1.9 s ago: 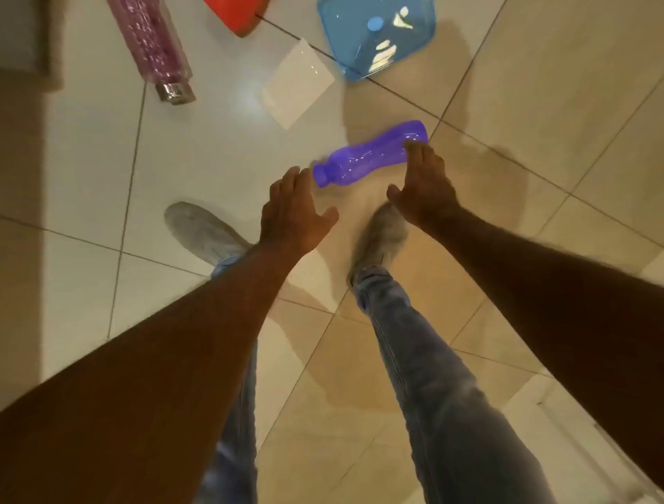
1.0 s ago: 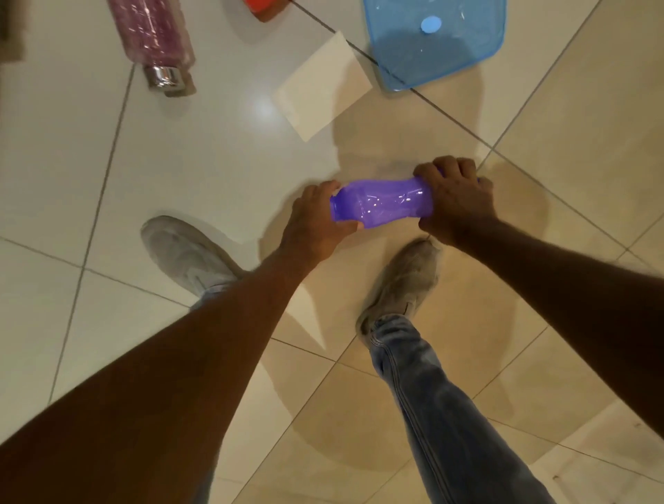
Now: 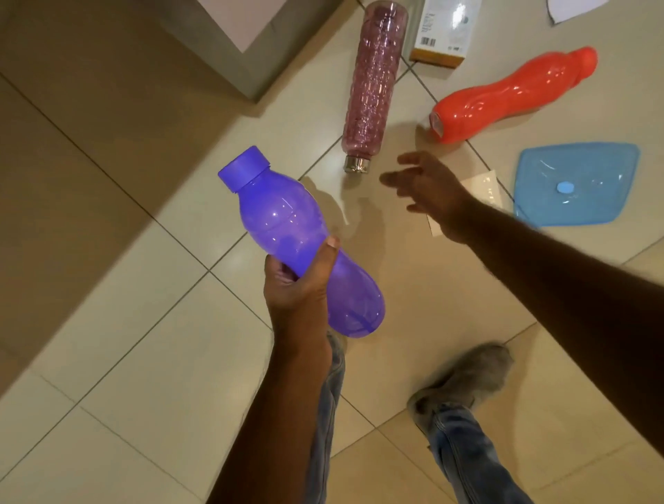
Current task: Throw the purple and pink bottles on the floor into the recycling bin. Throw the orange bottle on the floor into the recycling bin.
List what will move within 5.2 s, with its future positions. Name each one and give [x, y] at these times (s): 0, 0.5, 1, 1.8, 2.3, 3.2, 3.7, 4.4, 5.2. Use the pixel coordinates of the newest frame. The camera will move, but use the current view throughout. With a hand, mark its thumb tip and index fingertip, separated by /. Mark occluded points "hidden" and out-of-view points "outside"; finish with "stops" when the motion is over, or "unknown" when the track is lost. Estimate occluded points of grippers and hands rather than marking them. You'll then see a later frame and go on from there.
curvy purple bottle: [304, 244] [267, 223] [305, 223] hidden hidden hidden hidden hidden hidden
textured pink bottle with steel cap: [372, 85] [372, 80] [427, 150] hidden hidden hidden hidden hidden hidden
orange bottle: [510, 96] [510, 96] [510, 96] [510, 96] [510, 96] [510, 96] [510, 96] [523, 88] outside
left hand: [337, 242]/[301, 228] [296, 231]/[272, 213] [334, 221]/[312, 215] unknown
right hand: [380, 180]/[396, 164] [341, 125]/[380, 118] [418, 201]/[450, 182] unknown

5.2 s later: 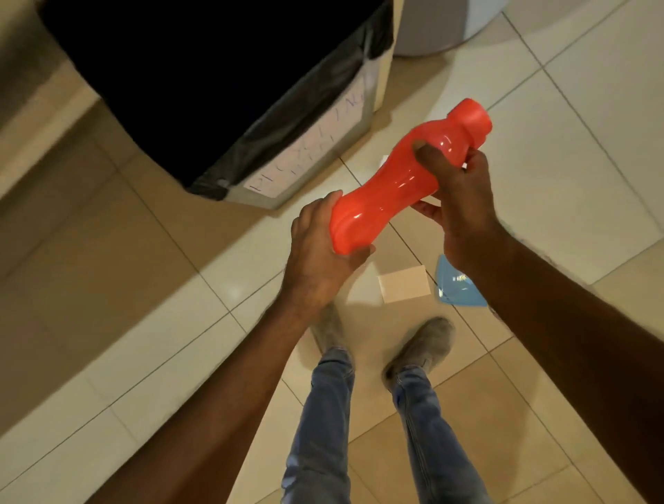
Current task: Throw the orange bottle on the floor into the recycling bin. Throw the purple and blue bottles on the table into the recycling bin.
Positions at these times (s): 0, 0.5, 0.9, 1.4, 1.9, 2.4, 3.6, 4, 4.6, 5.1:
orange bottle: [407, 177] [293, 74] [279, 21] [283, 93] stops
left hand: [375, 247]/[337, 189] [228, 167]/[147, 88] [173, 154]/[139, 133] [182, 169]/[144, 140] [179, 211]/[145, 184] [213, 334]/[171, 281] unknown
right hand: [420, 144]/[446, 138] outside outside [233, 54]/[258, 38] [284, 115]/[292, 93] [359, 217]/[361, 168] unknown

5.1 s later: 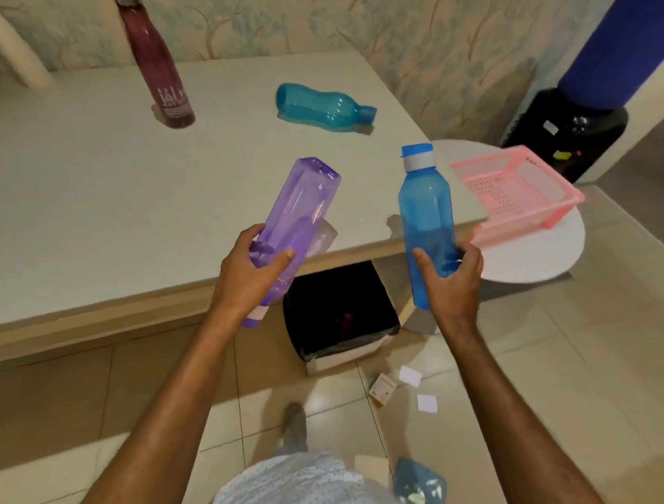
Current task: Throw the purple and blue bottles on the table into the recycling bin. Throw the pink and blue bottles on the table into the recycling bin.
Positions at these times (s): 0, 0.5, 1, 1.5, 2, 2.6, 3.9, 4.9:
square purple bottle with white collar: [294, 234] [346, 364] [324, 335] [327, 314] hidden hidden hidden hidden
square blue bottle with white collar: [428, 227] [430, 364] [376, 342] [354, 323] hidden hidden hidden hidden
left hand: [292, 251]/[265, 225] [345, 378]/[329, 358] [324, 343]/[317, 340] [327, 312]/[319, 315] [318, 323]/[313, 315] [340, 349]/[333, 333] [201, 112]/[177, 96] [177, 80]/[148, 68]
right hand: [422, 250]/[452, 246] [436, 380]/[443, 384] [378, 341]/[379, 350] [355, 317]/[357, 327] [354, 332]/[358, 332] [374, 354]/[377, 343] [328, 117]/[339, 93] [312, 123]/[330, 95]

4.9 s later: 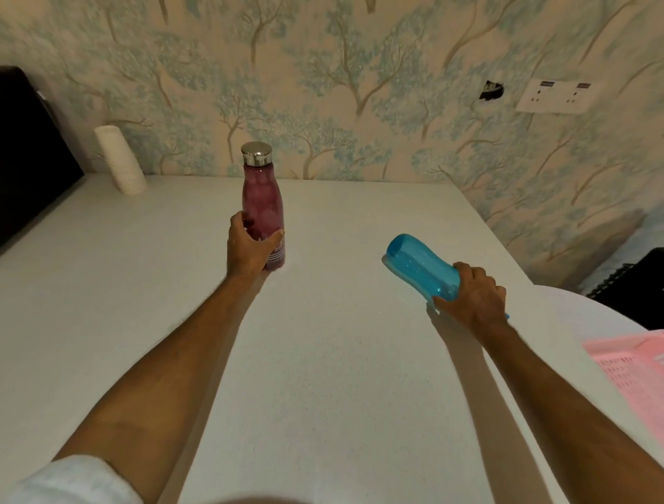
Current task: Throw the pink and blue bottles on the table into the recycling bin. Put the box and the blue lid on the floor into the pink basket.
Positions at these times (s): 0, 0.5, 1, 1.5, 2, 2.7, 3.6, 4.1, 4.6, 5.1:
dark pink bottle with white lettering: [264, 208] [307, 259] outside outside outside outside hidden hidden hidden hidden
curvy teal bottle: [436, 275] [460, 318] outside outside outside outside hidden hidden hidden hidden
left hand: [283, 235]/[254, 216] [328, 287]/[290, 260] outside outside outside outside outside outside outside outside
right hand: [430, 300]/[457, 269] [447, 348]/[482, 315] outside outside outside outside outside outside outside outside

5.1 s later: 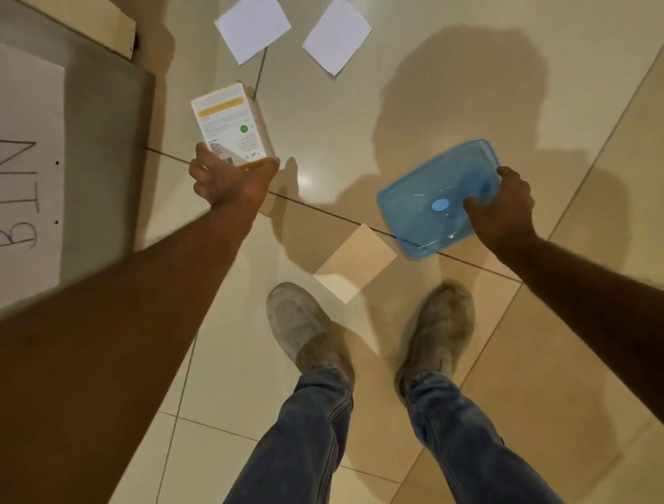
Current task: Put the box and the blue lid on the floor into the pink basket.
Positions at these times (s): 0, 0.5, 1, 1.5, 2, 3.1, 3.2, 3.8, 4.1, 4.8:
white and yellow box: [230, 127] [232, 121] [265, 180] hidden hidden hidden hidden hidden hidden hidden
blue plastic lid: [441, 200] [438, 203] [467, 201] outside hidden hidden hidden hidden hidden hidden
left hand: [276, 159]/[204, 145] [270, 146]/[206, 135] [307, 212]/[229, 193] unknown
right hand: [467, 199]/[498, 174] [504, 190]/[504, 181] [547, 225]/[542, 215] unknown

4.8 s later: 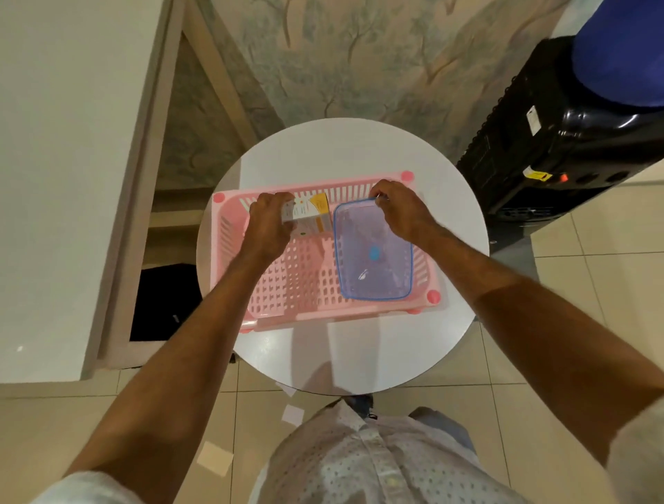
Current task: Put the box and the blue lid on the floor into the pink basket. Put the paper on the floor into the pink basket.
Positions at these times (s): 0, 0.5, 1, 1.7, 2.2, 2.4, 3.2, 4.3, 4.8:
white and yellow box: [307, 214] [314, 210] [315, 205] [316, 204] [311, 205] [311, 205] [311, 205] hidden hidden
left hand: [294, 224]/[292, 197] [301, 219]/[299, 192] [304, 215]/[301, 188] [303, 214]/[298, 187] [309, 230]/[291, 200] [311, 258]/[292, 230] outside outside [245, 486]/[235, 475]
right hand: [383, 199]/[378, 201] [376, 210]/[379, 198] [377, 215]/[381, 200] [382, 219]/[383, 204] [385, 223]/[384, 213] [389, 241]/[387, 229] [345, 480]/[333, 466] outside [279, 452]/[281, 437]

